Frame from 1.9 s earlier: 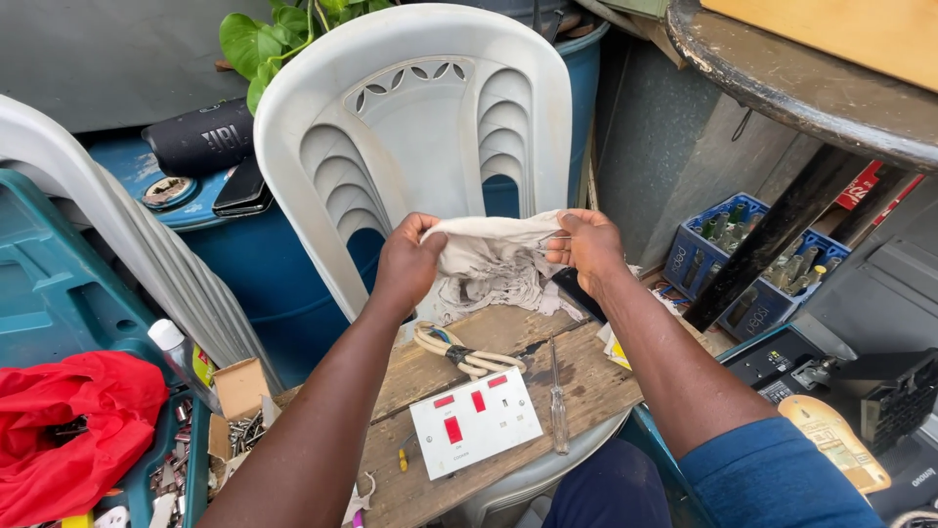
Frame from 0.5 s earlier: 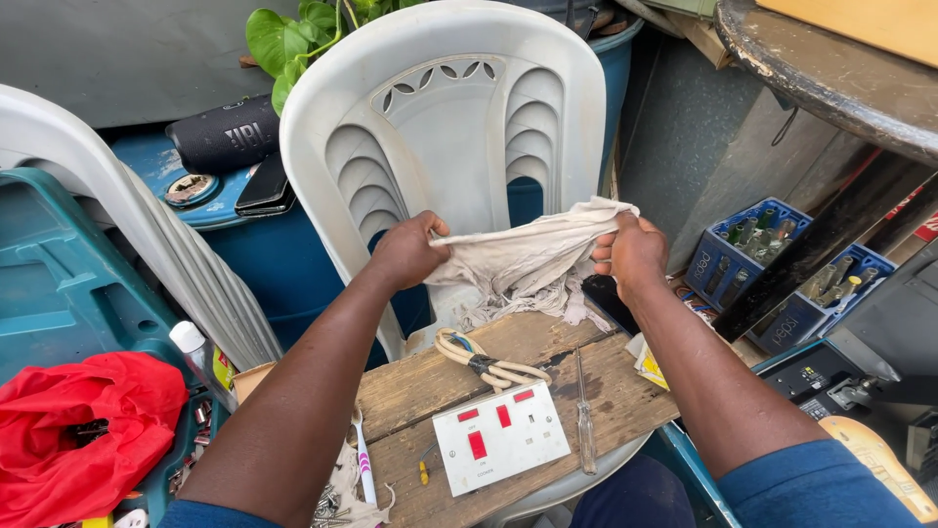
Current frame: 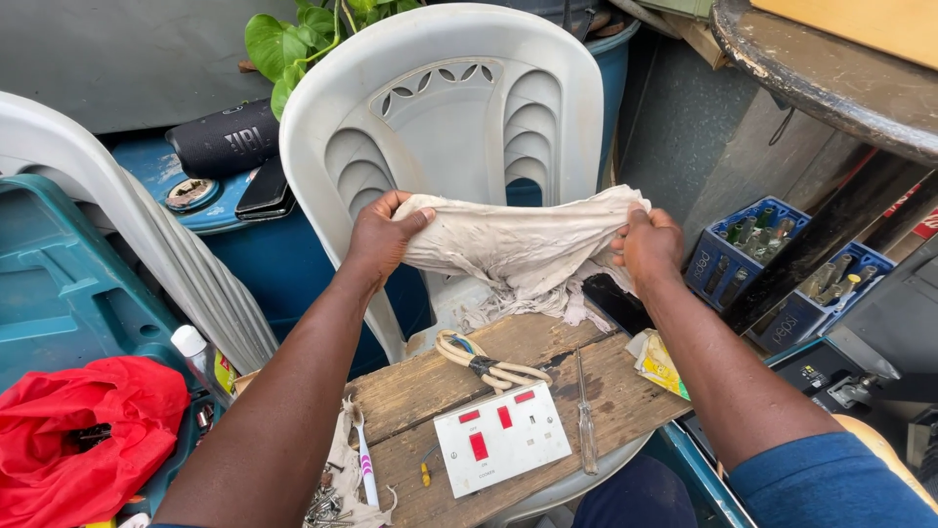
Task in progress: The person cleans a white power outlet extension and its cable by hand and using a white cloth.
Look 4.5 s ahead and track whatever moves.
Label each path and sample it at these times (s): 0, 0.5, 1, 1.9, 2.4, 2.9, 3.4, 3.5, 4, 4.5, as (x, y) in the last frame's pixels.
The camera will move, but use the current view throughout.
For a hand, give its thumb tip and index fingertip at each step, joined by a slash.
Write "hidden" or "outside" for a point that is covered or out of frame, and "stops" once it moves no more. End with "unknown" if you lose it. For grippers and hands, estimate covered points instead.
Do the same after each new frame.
large tattered white cloth: (520, 249) (518, 212) (519, 175) (541, 164) (500, 240) (488, 272) (472, 270) (471, 272) (490, 274) (504, 270)
left hand: (437, 211)/(428, 206) (413, 152)/(410, 144) (519, 272)/(480, 226) (516, 150)/(511, 133) (493, 268)/(449, 216) (431, 227)/(439, 230) (434, 226)/(443, 232) (437, 224)/(446, 230) (448, 231)/(449, 234) (456, 249)/(459, 243)
right hand: (636, 209)/(624, 222) (611, 137)/(599, 142) (536, 96)/(525, 65) (498, 244)/(522, 284) (528, 177)/(532, 189) (562, 276)/(574, 295) (522, 258)/(525, 265) (517, 258)/(520, 259) (538, 254)/(538, 258) (571, 226)/(572, 231)

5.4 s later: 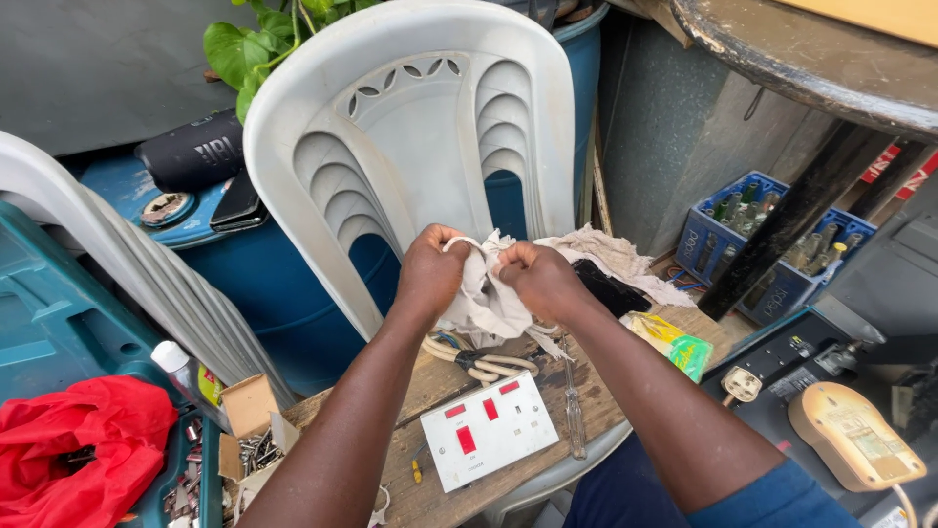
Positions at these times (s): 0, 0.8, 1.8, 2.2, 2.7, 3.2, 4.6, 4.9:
large tattered white cloth: (487, 298) (505, 312) (499, 289) (509, 295) (506, 289) (483, 290) (503, 296) (507, 296)
left hand: (464, 248)/(469, 244) (499, 261)/(484, 287) (476, 282)/(456, 246) (470, 248)/(473, 260) (470, 255)/(478, 255) (460, 245)/(462, 243) (481, 222)/(481, 271) (488, 278)/(491, 270)
right hand: (498, 279)/(494, 274) (490, 226)/(508, 260) (509, 181)/(515, 203) (531, 213)/(550, 231) (538, 227)/(556, 208) (503, 278)/(495, 274) (526, 269)/(530, 277) (531, 272)/(521, 269)

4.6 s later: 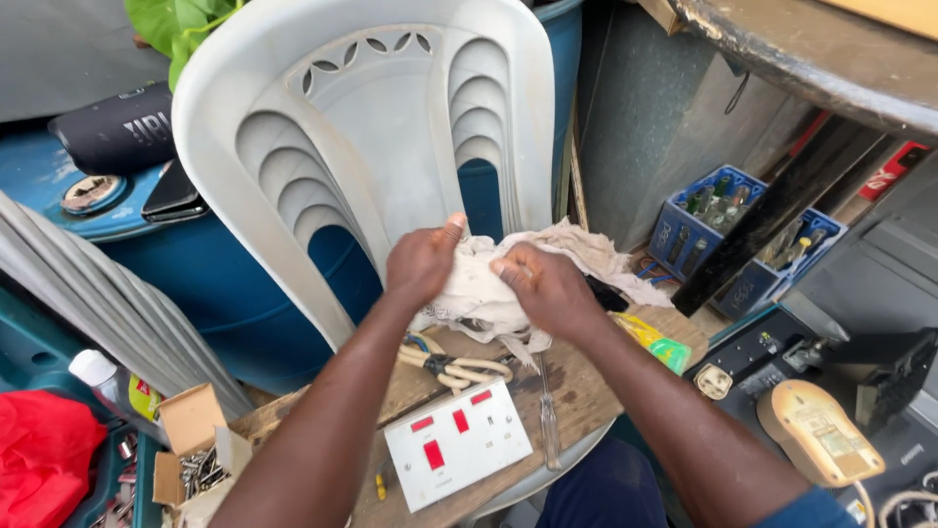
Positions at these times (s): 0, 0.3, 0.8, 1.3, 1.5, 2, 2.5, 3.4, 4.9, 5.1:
large tattered white cloth: (476, 293) (480, 294) (486, 303) (484, 309) (482, 312) (430, 273) (479, 269) (511, 286) (459, 283) (466, 276)
left hand: (454, 213)/(453, 266) (460, 275)/(463, 266) (481, 267)/(470, 279) (494, 283)/(483, 282) (480, 267)/(477, 288) (490, 295)/(476, 325) (444, 281)/(437, 272) (475, 284)/(486, 262) (419, 252)/(410, 257) (381, 229)/(374, 239)
right hand: (501, 265)/(505, 274) (506, 269)/(495, 265) (493, 264)/(482, 265) (480, 223)/(477, 251) (475, 226)/(486, 263) (473, 226)/(468, 251) (492, 158)/(509, 199) (533, 231)/(525, 241) (501, 258)/(516, 248) (542, 247)/(564, 259)

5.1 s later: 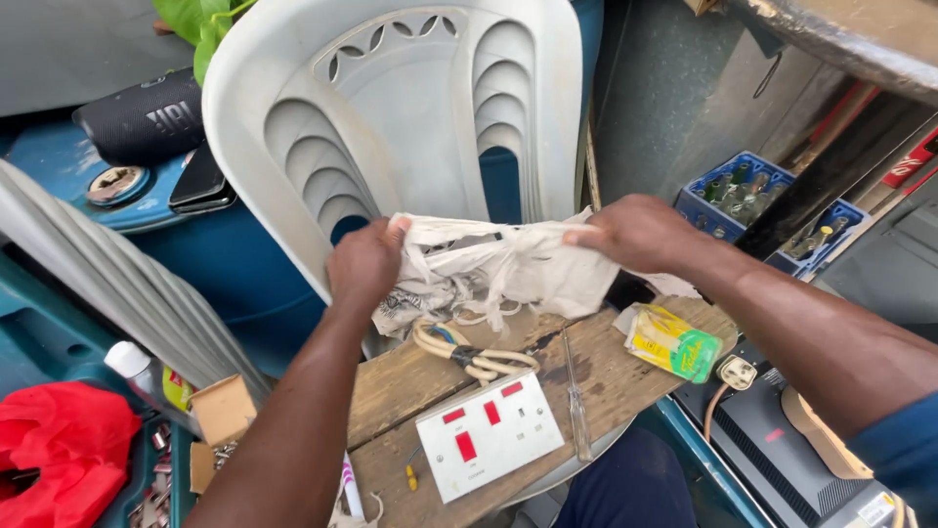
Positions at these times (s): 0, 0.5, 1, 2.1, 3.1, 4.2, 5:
large tattered white cloth: (491, 268) (532, 254) (462, 283) (467, 262) (494, 283) (489, 284) (476, 271)
small white cloth piece: hidden hidden hidden (594, 209) (534, 258) (663, 271) (697, 343)
left hand: (405, 221)/(397, 232) (463, 219)/(443, 180) (567, 261)/(538, 259) (407, 223)/(414, 211) (461, 212)/(451, 206) (509, 229)/(497, 225) (466, 244)/(481, 235)
right hand: (570, 239)/(591, 251) (595, 191)/(593, 203) (552, 183)/(566, 217) (591, 160)/(583, 166) (522, 258)/(531, 283) (636, 259)/(664, 316) (667, 296)/(705, 357)

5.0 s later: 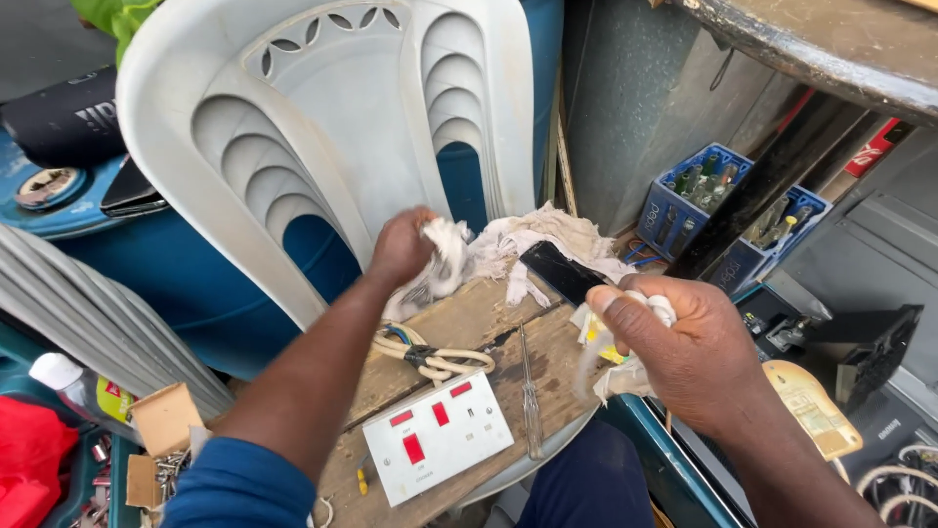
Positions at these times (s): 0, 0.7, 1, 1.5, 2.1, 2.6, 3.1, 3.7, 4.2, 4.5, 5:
large tattered white cloth: (437, 267) (412, 279) stops
small white cloth piece: (627, 337) (445, 355) (391, 456) (462, 454) (508, 463) outside (556, 498) (572, 460) (553, 467) (547, 469) (549, 476)
clear plastic bottle with white cap: (92, 396) (92, 396) (92, 396) (92, 396) (108, 400) (157, 490) (516, 391) (535, 407) (523, 413) stops
left hand: (424, 240)/(440, 231) (410, 380)/(415, 315) (354, 425)/(349, 424) (17, 443)/(18, 409) (91, 367)/(58, 359) (67, 440)/outside (387, 525)/(314, 416) (444, 506)/(367, 410) (440, 503)/(363, 411) (439, 503)/(361, 411) (442, 503)/(371, 415)
right hand: (599, 291)/(635, 351) (434, 342)/(429, 323) (400, 442)/(389, 420) (493, 393)/(469, 406) (539, 381)/(520, 411) outside/(401, 425) (562, 432)/(573, 379) (571, 388)/(588, 358) (545, 396)/(570, 365) (538, 409)/(553, 362) (549, 413)/(553, 360)

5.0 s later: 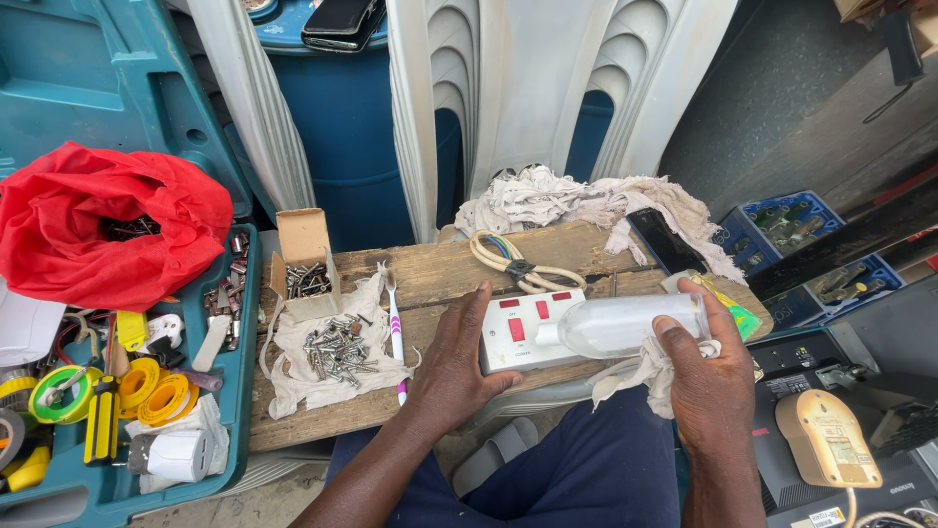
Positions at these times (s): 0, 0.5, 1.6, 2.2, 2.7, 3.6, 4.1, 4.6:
small white cloth piece: (642, 375) (641, 377) (649, 364) (632, 357) (632, 352) (681, 381) (681, 397) (614, 382)
clear plastic bottle with white cap: (623, 326) (622, 327) (634, 314) (620, 302) (627, 297) (672, 327) (670, 340) (601, 331)
right hand: (666, 322)/(677, 285) (665, 324)/(675, 293) (677, 313)/(698, 288) (653, 300)/(683, 278) (664, 299)/(696, 277) (715, 331)/(743, 307) (716, 341)/(742, 317) (638, 325)/(656, 302)

